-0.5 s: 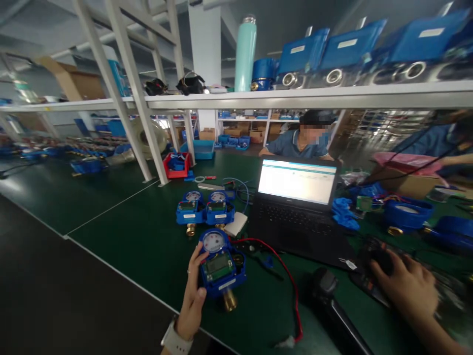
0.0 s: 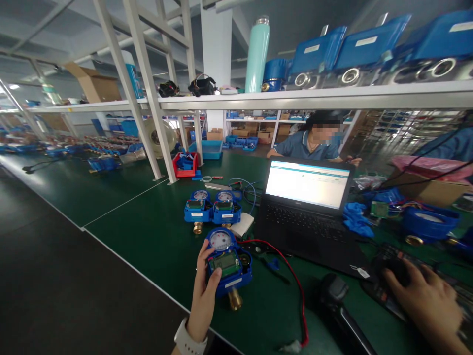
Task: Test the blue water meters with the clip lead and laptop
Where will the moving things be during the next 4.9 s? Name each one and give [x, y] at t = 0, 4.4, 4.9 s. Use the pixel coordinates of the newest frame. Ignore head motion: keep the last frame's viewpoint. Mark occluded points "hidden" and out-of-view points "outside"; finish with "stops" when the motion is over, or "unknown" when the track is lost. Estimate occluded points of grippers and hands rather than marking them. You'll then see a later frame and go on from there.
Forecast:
black computer mouse: [396, 270] [409, 275] [409, 275]

